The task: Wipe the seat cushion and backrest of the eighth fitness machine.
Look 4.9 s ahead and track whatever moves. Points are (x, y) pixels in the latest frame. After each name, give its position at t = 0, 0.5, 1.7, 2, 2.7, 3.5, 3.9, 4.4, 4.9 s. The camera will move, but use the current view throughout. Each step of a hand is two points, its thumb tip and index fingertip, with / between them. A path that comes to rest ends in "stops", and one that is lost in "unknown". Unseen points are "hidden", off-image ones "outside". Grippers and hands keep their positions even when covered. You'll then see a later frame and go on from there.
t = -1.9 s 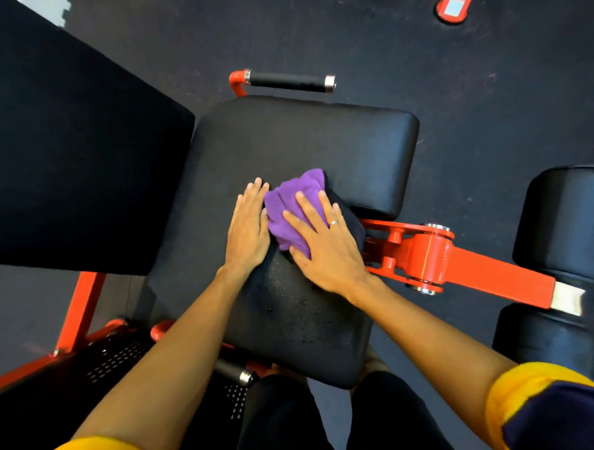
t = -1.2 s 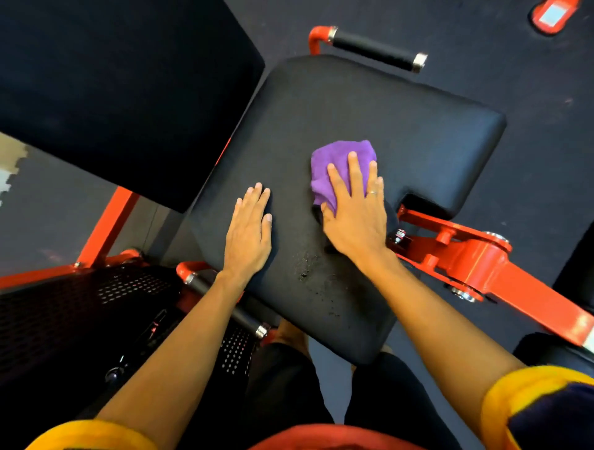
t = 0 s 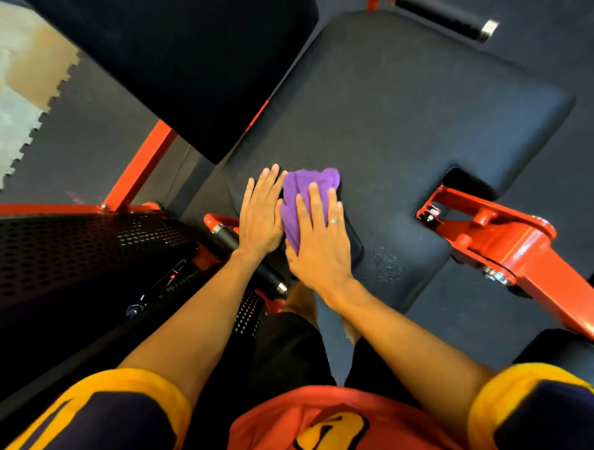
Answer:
purple and black cleaning cloth: (314, 209) (304, 231) (331, 235) (390, 265) (410, 292) (432, 288) (419, 294) stops
left hand: (280, 197)/(280, 173) (280, 196)/(280, 174) (285, 205)/(279, 179) (306, 222)/(294, 194) (359, 259)/(357, 227) (402, 261)/(409, 234) (401, 264)/(410, 236) stops
right hand: (290, 243)/(306, 199) (288, 263)/(294, 214) (308, 263)/(321, 220) (359, 296)/(382, 255) (372, 312)/(408, 273) (424, 280)/(462, 262) (414, 288)/(433, 275) (422, 284)/(431, 278) (428, 285)/(418, 275)

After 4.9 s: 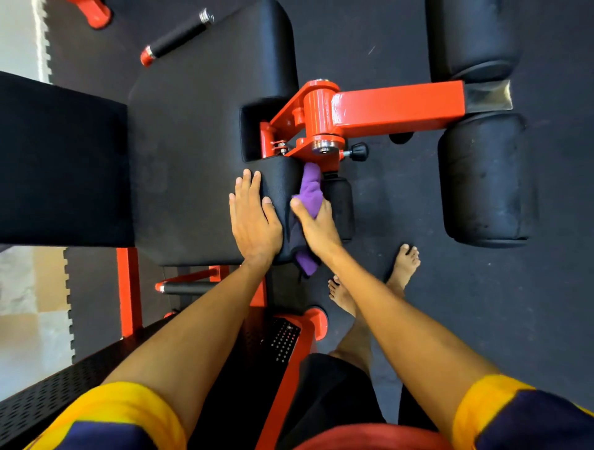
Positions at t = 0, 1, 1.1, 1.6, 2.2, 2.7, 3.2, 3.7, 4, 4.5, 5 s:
purple and black cleaning cloth: (307, 213) (358, 235) (357, 233) (340, 204) (339, 197) (340, 192) (341, 202) (348, 230) (341, 199) (339, 194) (342, 205)
left hand: (262, 201)/(253, 175) (337, 228)/(331, 212) (336, 226)/(329, 215) (317, 208)/(317, 209) (325, 201)/(326, 205) (326, 205)/(323, 206) (325, 203)/(320, 208) (319, 201)/(316, 208) (330, 205)/(324, 209) (332, 209)/(325, 212) (328, 209)/(320, 213)
right hand: (290, 197)/(306, 197) (350, 244)/(357, 219) (348, 242)/(355, 218) (334, 227)/(333, 200) (335, 214)/(333, 193) (334, 203)/(333, 185) (339, 214)/(334, 196) (346, 239)/(339, 220) (339, 213)/(336, 193) (336, 208)/(334, 191) (346, 219)/(338, 201)

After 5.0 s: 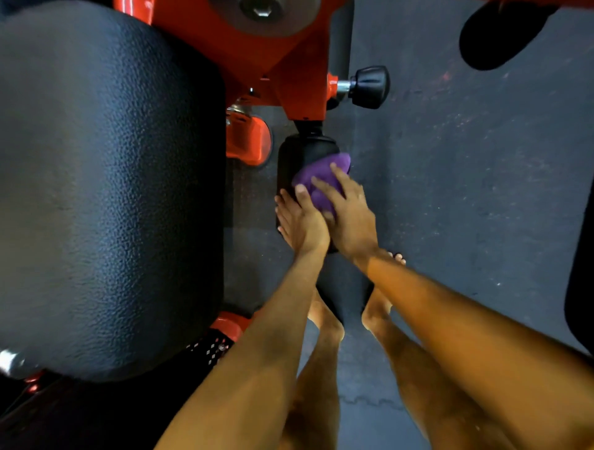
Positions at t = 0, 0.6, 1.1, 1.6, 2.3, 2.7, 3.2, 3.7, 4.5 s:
purple and black cleaning cloth: (322, 184) (321, 209) (319, 231) (318, 179) (312, 173) (342, 198) (437, 307) hidden outside
left hand: (296, 188)/(284, 191) (286, 183)/(283, 197) (269, 177)/(275, 186) (298, 190)/(292, 190) (290, 198)/(284, 190) (300, 206)/(295, 197) (300, 257)/(311, 241) (505, 369)/(463, 288) outside
right hand: (324, 208)/(316, 177) (319, 233)/(312, 200) (315, 256)/(305, 225) (317, 208)/(312, 174) (303, 203)/(299, 164) (330, 191)/(351, 172) (412, 324)/(465, 235) unknown

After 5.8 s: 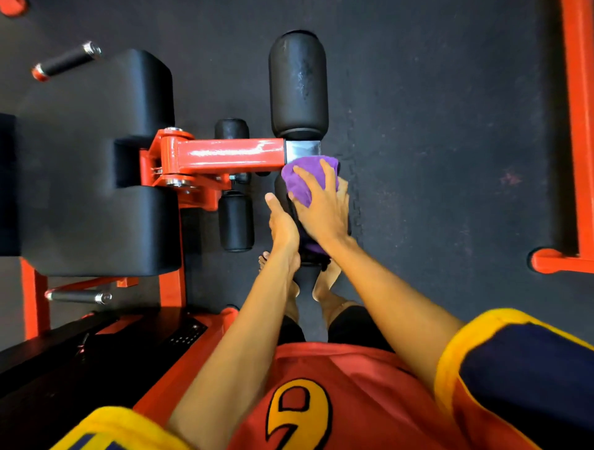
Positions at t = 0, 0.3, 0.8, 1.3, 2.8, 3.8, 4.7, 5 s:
purple and black cleaning cloth: (310, 188) (311, 242) (312, 203) (307, 182) (316, 231) (313, 197) (317, 200) (319, 186)
left hand: (268, 191)/(287, 203) (258, 192)/(295, 205) (268, 189)/(303, 202) (263, 182)/(295, 195) (270, 196)/(294, 213) (264, 194)/(288, 203) (260, 196)/(296, 204) (255, 173)/(276, 184)
right hand: (295, 198)/(298, 170) (304, 266)/(301, 235) (299, 224)/(300, 191) (292, 193)/(292, 167) (305, 248)/(302, 219) (298, 199)/(301, 178) (310, 178)/(318, 166) (317, 161)/(322, 156)

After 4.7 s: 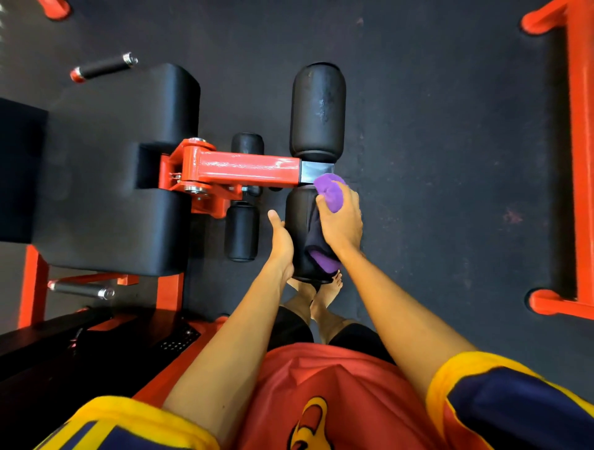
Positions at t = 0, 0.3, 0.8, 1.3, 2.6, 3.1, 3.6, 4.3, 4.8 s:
purple and black cleaning cloth: (326, 219) (330, 207) (330, 168) (337, 91) (342, 83) (342, 99) (342, 123) (341, 117) (337, 136)
left hand: (272, 210)/(305, 221) (270, 188)/(288, 200) (288, 119)/(296, 132) (288, 98)/(290, 119) (313, 92)/(293, 111) (306, 91)/(296, 116) (299, 93)/(293, 119) (306, 93)/(297, 115) (286, 97)/(294, 128)
right hand: (321, 198)/(330, 187) (331, 183)/(335, 178) (322, 151)/(331, 139) (325, 79)/(330, 69) (327, 85)/(333, 59) (328, 105)/(330, 82) (328, 132)/(331, 104) (327, 135)/(327, 104) (326, 156)/(324, 120)

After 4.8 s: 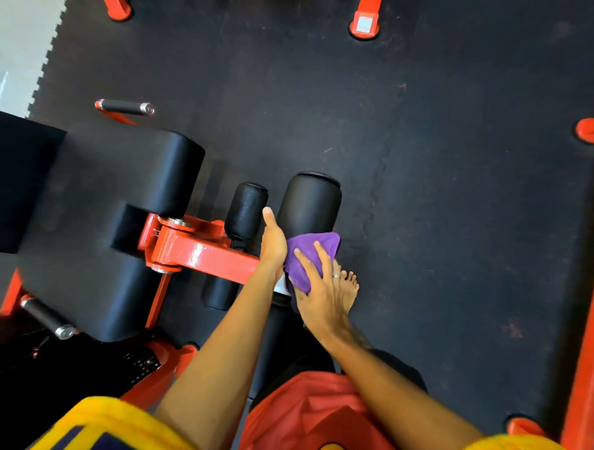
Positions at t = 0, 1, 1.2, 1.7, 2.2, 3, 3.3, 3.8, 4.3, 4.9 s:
purple and black cleaning cloth: (311, 261) (322, 196) (306, 204) (296, 221) (316, 181) (262, 158) (236, 152) (240, 179) (240, 198) (242, 199)
left hand: (269, 207)/(281, 223) (290, 220)/(287, 219) (283, 219)/(289, 217) (273, 226)/(291, 230) (258, 220)/(267, 219) (229, 195)/(236, 197) (226, 189)/(239, 189) (253, 204)/(260, 204) (253, 226)/(258, 219) (252, 225)/(240, 208)
right hand: (296, 277)/(301, 243) (303, 206)/(305, 183) (291, 221)/(289, 201) (302, 251)/(285, 229) (300, 179)/(292, 158) (254, 162)/(240, 153) (238, 159)/(222, 153) (247, 179)/(233, 184) (250, 198)/(238, 205) (254, 191)/(242, 208)

